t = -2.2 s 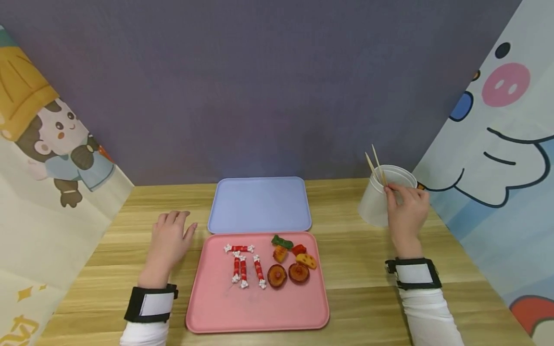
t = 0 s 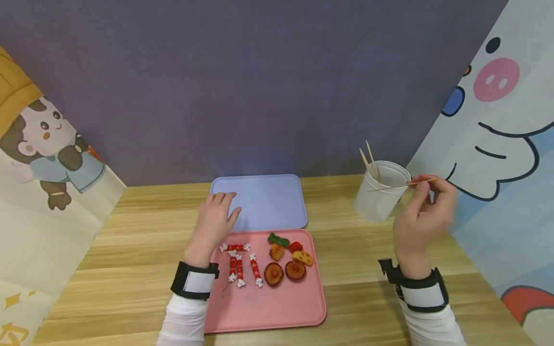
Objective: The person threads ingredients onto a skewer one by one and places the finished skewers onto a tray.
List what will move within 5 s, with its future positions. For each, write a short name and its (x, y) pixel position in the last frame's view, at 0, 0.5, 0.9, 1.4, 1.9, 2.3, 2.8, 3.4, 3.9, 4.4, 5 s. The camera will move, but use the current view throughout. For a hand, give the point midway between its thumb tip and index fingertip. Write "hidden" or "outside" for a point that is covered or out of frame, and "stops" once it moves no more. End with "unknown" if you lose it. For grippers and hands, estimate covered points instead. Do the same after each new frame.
thin bamboo skewer: (400, 185) (366, 190) (342, 200) (327, 207) (317, 212) (305, 200) (293, 188) (292, 196) (299, 202) (310, 208) (328, 211)
left hand: (238, 202) (260, 198) (286, 202) (305, 222) (300, 226) (294, 220) (298, 206) (308, 209) (313, 210) (310, 238) (300, 267)
right hand: (429, 179) (372, 189) (347, 197) (334, 205) (328, 207) (329, 201) (339, 210) (328, 227) (328, 231) (340, 231) (360, 232)

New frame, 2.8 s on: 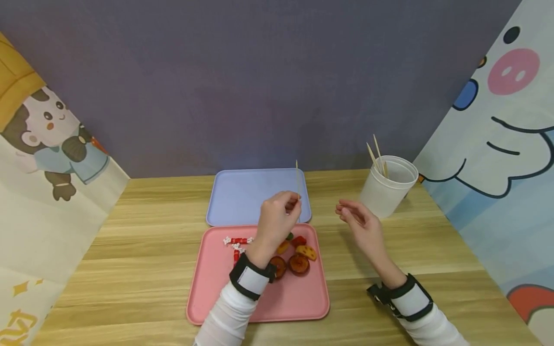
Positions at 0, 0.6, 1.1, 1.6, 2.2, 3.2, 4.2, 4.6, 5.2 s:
thin bamboo skewer: (298, 183) (297, 191) (304, 197) (315, 203) (333, 207) (345, 211) (329, 201) (320, 199) (312, 196)
brown toy mushroom: (299, 263) (299, 263) (299, 263) (299, 263) (303, 263) (305, 264) (277, 220) (270, 200) (261, 184)
left hand: (303, 202) (313, 204) (318, 206) (314, 234) (304, 262) (305, 267) (283, 220) (273, 200) (262, 180)
right hand: (345, 206) (333, 223) (333, 227) (345, 227) (366, 228) (378, 228) (366, 217) (357, 212) (353, 209)

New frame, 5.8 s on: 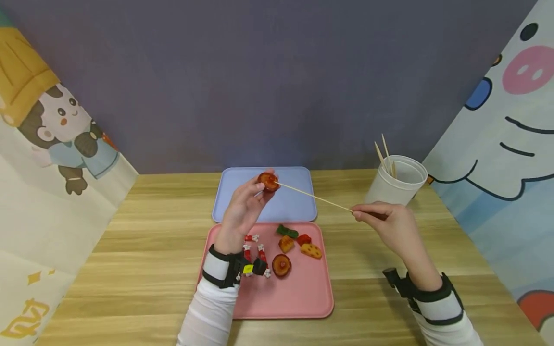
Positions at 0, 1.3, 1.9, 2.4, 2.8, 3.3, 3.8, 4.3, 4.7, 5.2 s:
thin bamboo skewer: (315, 197) (316, 198) (315, 196) (310, 196) (308, 198) (303, 200) (298, 202) (296, 202) (298, 203) (319, 199)
brown toy mushroom: (268, 182) (272, 184) (273, 183) (282, 188) (286, 191) (303, 203) (319, 215) (321, 216) (321, 215) (339, 213)
left hand: (267, 180) (272, 181) (272, 178) (280, 186) (287, 190) (307, 201) (324, 212) (324, 212) (323, 212) (317, 229)
right hand: (358, 212) (358, 214) (355, 213) (351, 214) (349, 215) (343, 218) (338, 222) (339, 222) (339, 221) (356, 219)

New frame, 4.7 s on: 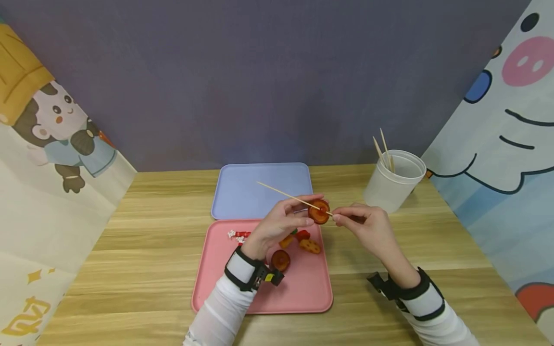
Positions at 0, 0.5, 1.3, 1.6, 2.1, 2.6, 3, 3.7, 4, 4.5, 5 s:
thin bamboo skewer: (296, 199) (317, 195) (339, 196) (339, 196) (339, 196) (341, 195) (343, 192) (337, 183) (335, 183) (328, 191) (319, 199)
brown toy mushroom: (319, 211) (337, 209) (357, 209) (357, 209) (358, 210) (359, 209) (361, 206) (356, 197) (355, 198) (350, 205) (342, 211)
yellow toy lotus root slice: (310, 246) (310, 246) (310, 246) (312, 250) (313, 253) (312, 252) (313, 241) (302, 201) (291, 188) (278, 180) (273, 175)
left hand: (322, 208) (315, 225) (308, 249) (310, 248) (311, 250) (305, 249) (310, 241) (303, 203) (291, 189) (277, 181) (265, 175)
right hand: (338, 217) (354, 214) (374, 215) (375, 216) (375, 216) (377, 216) (378, 212) (374, 204) (373, 205) (369, 211) (360, 218)

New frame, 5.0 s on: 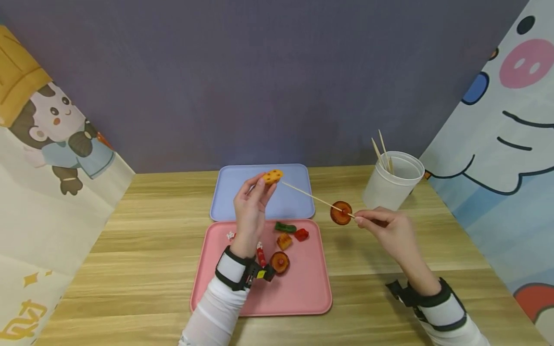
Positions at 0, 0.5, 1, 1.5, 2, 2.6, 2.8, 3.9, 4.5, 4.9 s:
brown toy mushroom: (341, 212) (339, 214) (339, 214) (340, 214) (339, 215) (337, 217) (337, 218) (333, 222) (333, 220) (345, 218)
yellow toy lotus root slice: (273, 177) (275, 177) (277, 177) (279, 180) (283, 184) (290, 189) (296, 192) (313, 204) (313, 203) (326, 203)
left hand: (264, 177) (270, 178) (272, 180) (276, 180) (285, 185) (292, 190) (297, 193) (315, 206) (315, 204) (310, 219)
right hand: (359, 219) (357, 220) (357, 221) (358, 221) (359, 221) (357, 223) (356, 224) (352, 229) (353, 227) (363, 225)

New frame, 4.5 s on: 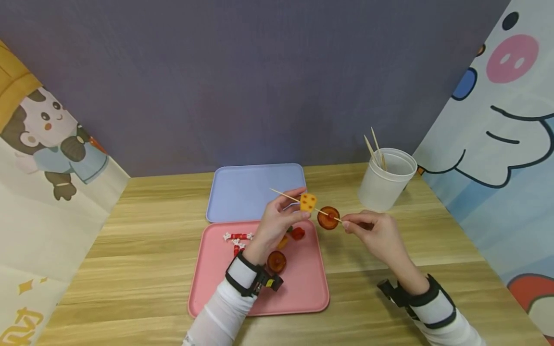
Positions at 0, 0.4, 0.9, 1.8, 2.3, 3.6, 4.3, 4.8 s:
thin bamboo skewer: (307, 206) (320, 203) (336, 204) (339, 202) (339, 202) (317, 187) (309, 189) (310, 190)
brown toy mushroom: (328, 218) (340, 215) (356, 218) (359, 215) (358, 216) (338, 201) (333, 204) (335, 204)
yellow toy lotus root slice: (308, 202) (321, 201) (337, 202) (341, 201) (339, 201) (318, 185) (312, 189) (314, 189)
red toy pepper piece: (298, 234) (298, 234) (298, 234) (302, 235) (302, 235) (273, 179) (263, 168) (264, 168)
left hand: (309, 202) (306, 217) (300, 237) (301, 241) (300, 239) (273, 182) (262, 172) (264, 174)
right hand: (348, 224) (358, 222) (375, 223) (377, 221) (377, 221) (356, 206) (351, 209) (353, 211)

